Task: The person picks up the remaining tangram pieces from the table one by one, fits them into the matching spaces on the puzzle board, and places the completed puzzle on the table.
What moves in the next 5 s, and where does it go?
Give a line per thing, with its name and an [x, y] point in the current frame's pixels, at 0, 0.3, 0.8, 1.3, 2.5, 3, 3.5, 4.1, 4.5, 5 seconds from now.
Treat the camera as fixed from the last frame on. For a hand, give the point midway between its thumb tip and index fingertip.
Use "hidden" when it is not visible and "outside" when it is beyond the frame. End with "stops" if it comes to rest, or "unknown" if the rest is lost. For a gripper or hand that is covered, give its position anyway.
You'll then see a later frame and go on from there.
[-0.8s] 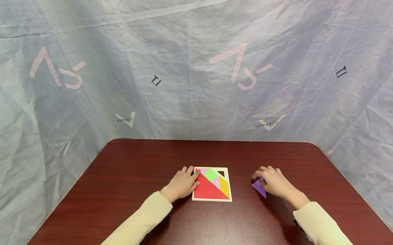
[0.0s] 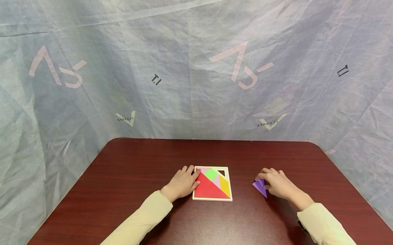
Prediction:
purple triangular tangram piece: [261, 186] [260, 186] [258, 184] stops

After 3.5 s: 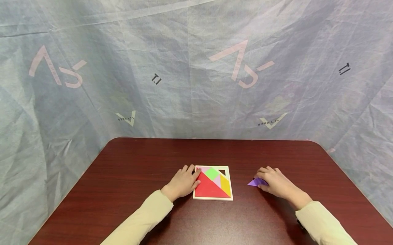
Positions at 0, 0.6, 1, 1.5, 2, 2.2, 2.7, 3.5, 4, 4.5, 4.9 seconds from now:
purple triangular tangram piece: [257, 182] [255, 181] [255, 181] [257, 182] [258, 180] [257, 180] [258, 178] [251, 170] [244, 169] [236, 170] [230, 169]
right hand: [258, 183] [256, 182] [257, 184] [259, 184] [260, 182] [260, 182] [261, 180] [257, 172] [249, 171] [241, 171] [234, 171]

